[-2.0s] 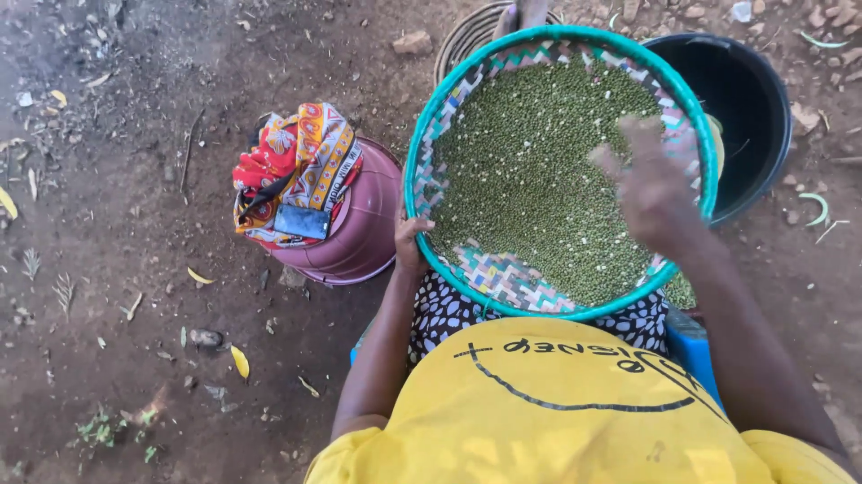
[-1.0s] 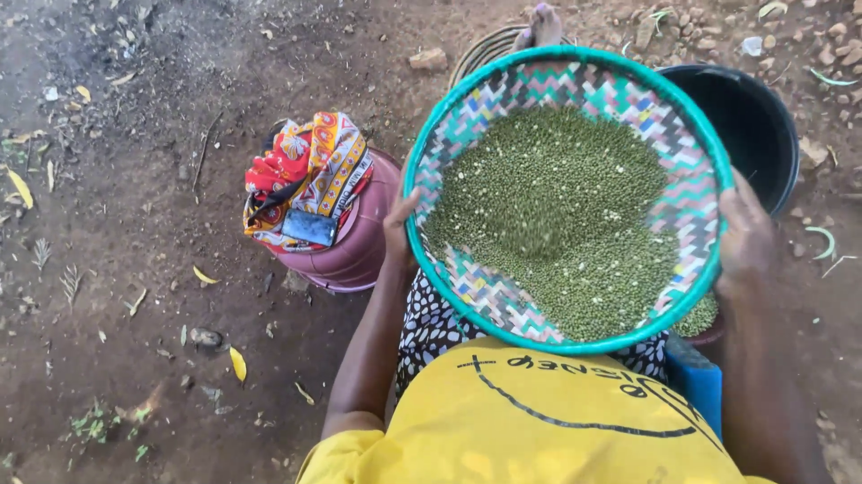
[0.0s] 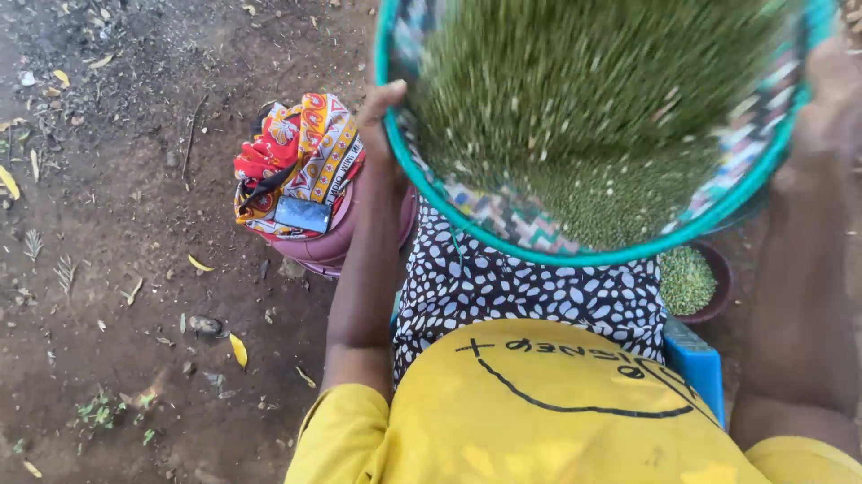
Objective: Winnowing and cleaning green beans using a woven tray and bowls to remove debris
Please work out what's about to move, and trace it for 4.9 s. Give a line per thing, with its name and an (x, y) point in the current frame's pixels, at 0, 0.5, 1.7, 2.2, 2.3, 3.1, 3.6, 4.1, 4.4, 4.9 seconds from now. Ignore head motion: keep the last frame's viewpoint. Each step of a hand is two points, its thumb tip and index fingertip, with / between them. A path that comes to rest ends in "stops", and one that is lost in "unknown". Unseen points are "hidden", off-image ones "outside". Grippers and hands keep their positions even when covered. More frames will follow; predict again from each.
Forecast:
woven tray with teal rim: (601, 81) (608, 90) (566, 171) (574, 126) (568, 147) (574, 163) (576, 128) (602, 81) (569, 141) (580, 106)
left hand: (403, 85)/(398, 47) (372, 150)/(384, 102) (415, 177)/(410, 138) (418, 139)/(419, 109) (421, 154)/(423, 129) (411, 181)/(408, 154) (422, 139)/(429, 120) (389, 57)/(397, 34) (420, 148)/(418, 112) (416, 112)/(423, 70)
right hand: (829, 38)/(782, 54) (852, 112)/(837, 126) (734, 155)/(732, 134) (740, 113)/(727, 98) (722, 133)/(720, 110) (757, 153)/(740, 133) (736, 113)/(721, 93) unknown

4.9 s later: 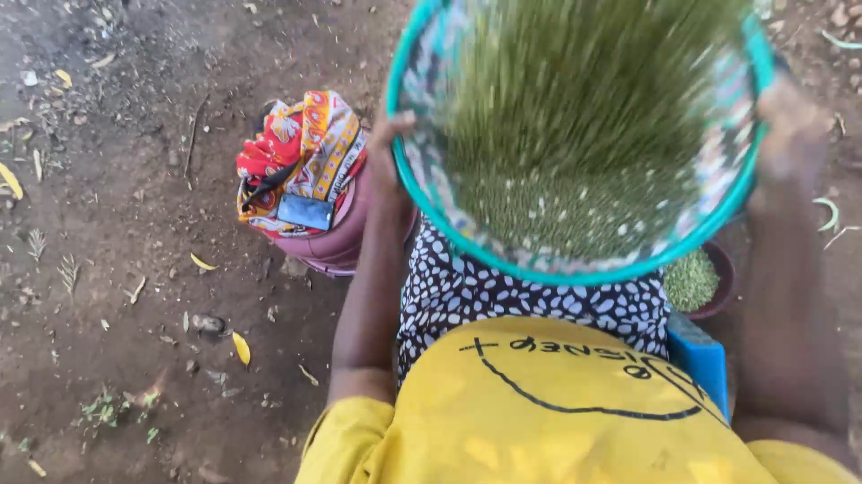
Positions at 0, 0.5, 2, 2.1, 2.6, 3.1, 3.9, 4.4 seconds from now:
woven tray with teal rim: (579, 108) (600, 88) (598, 93) (579, 109) (562, 164) (560, 165) (554, 162) (554, 161)
left hand: (413, 114)/(420, 71) (385, 134)/(385, 112) (381, 78)/(399, 55) (395, 116)/(396, 119) (423, 209)/(399, 159) (445, 206)/(427, 157) (425, 214)/(400, 177) (425, 213)/(402, 176)

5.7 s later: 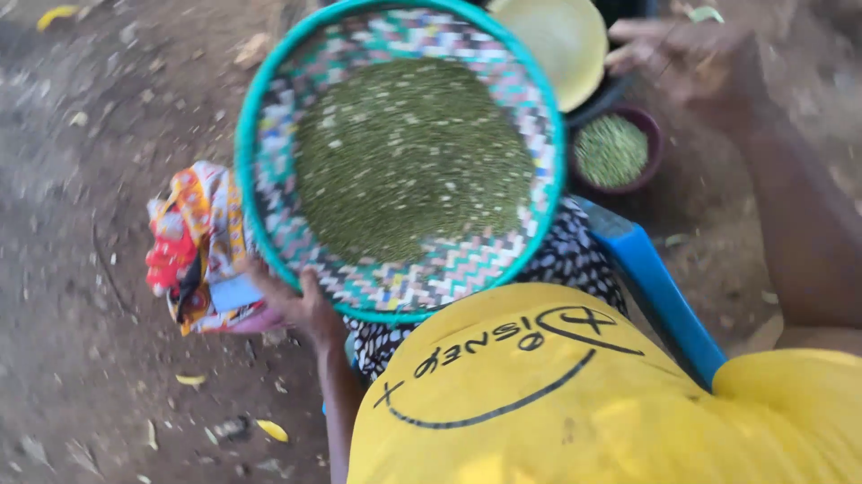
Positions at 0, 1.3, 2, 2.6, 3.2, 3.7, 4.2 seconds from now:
woven tray with teal rim: (400, 159) (392, 146) (396, 143) (399, 125) (402, 133) (395, 178) (406, 179)
purple plastic bowl: (614, 151) (615, 176) (591, 54) (582, 23) (563, 10) outside outside
left hand: (310, 266)/(250, 253) (459, 216)/(430, 160) (358, 182)/(306, 135) (309, 176)/(249, 150) (291, 247)/(251, 222) (280, 173)/(246, 116) (277, 228)/(234, 218)
right hand: (635, 55)/(617, 52) (615, 201)/(623, 197) (626, 52)/(641, 21) (559, 5)/outside unknown

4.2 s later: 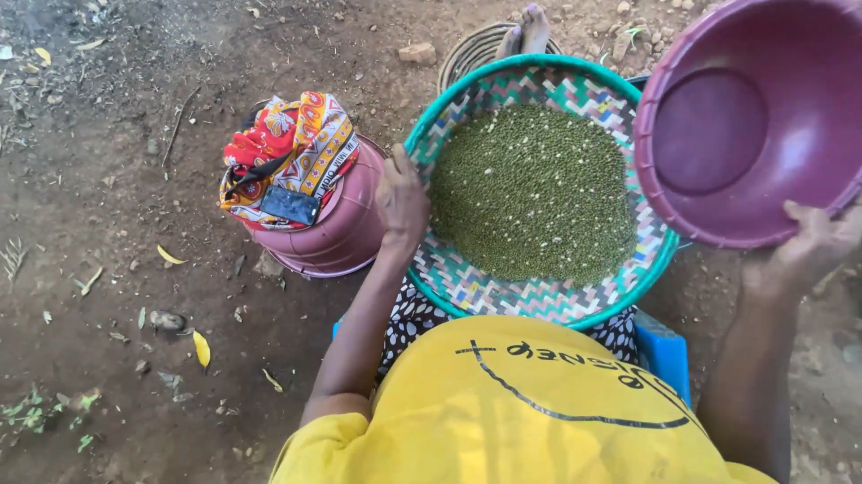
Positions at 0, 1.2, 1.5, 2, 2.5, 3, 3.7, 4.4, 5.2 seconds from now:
woven tray with teal rim: (539, 192) (542, 164) stops
purple plastic bowl: (757, 121) (753, 136) (766, 133) (736, 146) (616, 133) (538, 132) (561, 121) (546, 109) (542, 136)
left hand: (411, 173)/(394, 145) (553, 200)/(577, 187) (534, 146)/(541, 90) (581, 197)/(607, 180) (561, 225)/(583, 220) (510, 264)/(530, 238) (488, 173)/(477, 151) (481, 145)/(473, 131) (495, 223)/(462, 173)
right hand: (784, 211)/(841, 167) (773, 222)/(843, 172) (799, 221)/(838, 193) (775, 223)/(814, 189) (673, 177)/(689, 137) (606, 143)/(624, 114) (597, 185)/(621, 171) (591, 161)/(603, 137) (594, 225)/(607, 198)

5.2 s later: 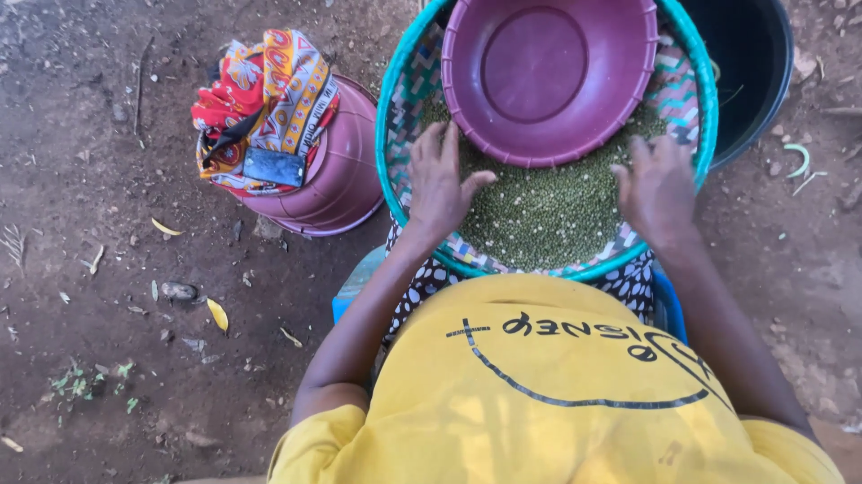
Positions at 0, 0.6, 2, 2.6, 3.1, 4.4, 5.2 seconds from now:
purple plastic bowl: (548, 70) (548, 70) (788, 51) (753, 47) (743, 44) (553, 16) (551, 61)
left hand: (499, 180)/(456, 125) (486, 197)/(483, 165) (630, 166)/(666, 145) (556, 164)/(557, 102) (553, 141)/(560, 145) (493, 85)/(475, 62) (488, 121)/(465, 90)
right hand: (612, 170)/(629, 137) (606, 159)/(624, 141) outside (846, 107)/outside (847, 102)/(851, 114) (615, 86)/(624, 62) (624, 139)/(631, 124)

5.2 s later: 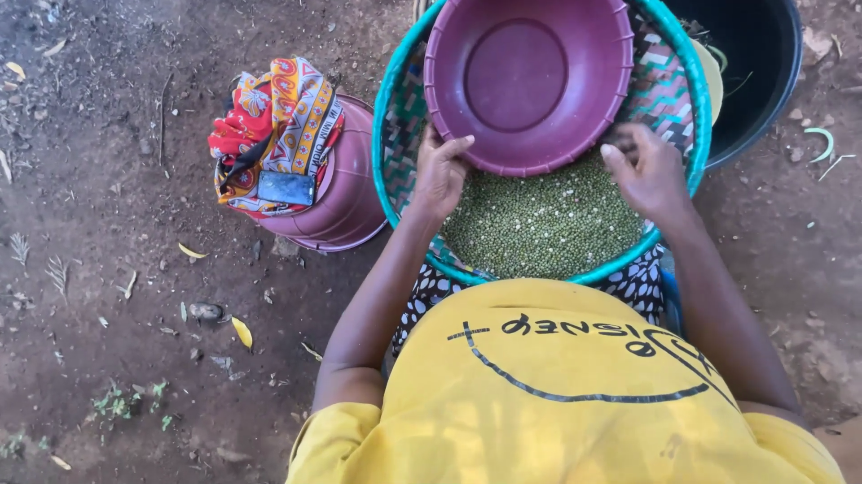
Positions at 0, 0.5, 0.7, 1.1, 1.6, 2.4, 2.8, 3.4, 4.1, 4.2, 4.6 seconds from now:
woven tray with teal rim: (541, 132) (541, 132) (541, 132) (541, 132) (541, 132) (549, 131) (531, 127) (571, 106) (550, 108) (551, 107) (540, 83)
purple plastic bowl: (528, 77) (513, 95) (519, 87) (572, 89) (572, 89) (828, 88) (828, 143) (751, 81) hidden hidden hidden
left hand: (474, 137)/(451, 109) (466, 171)/(423, 156) (480, 158)/(467, 149) (490, 159)/(454, 143) (459, 175)/(457, 168) (423, 140)/(381, 93) (420, 183)/(389, 156) (496, 228)/(480, 160) (447, 223)/(405, 204) (440, 210)/(398, 186) (389, 38)/outside
right hand: (610, 145)/(616, 129) (534, 229)/(531, 215) (548, 234)/(541, 220) (551, 222)/(545, 220) (534, 235)/(517, 230) (858, 127)/outside (794, 201)/(807, 207) (752, 158)/(807, 127) (673, 36)/outside (674, 28)/(678, 14) (626, 185)/(643, 160)

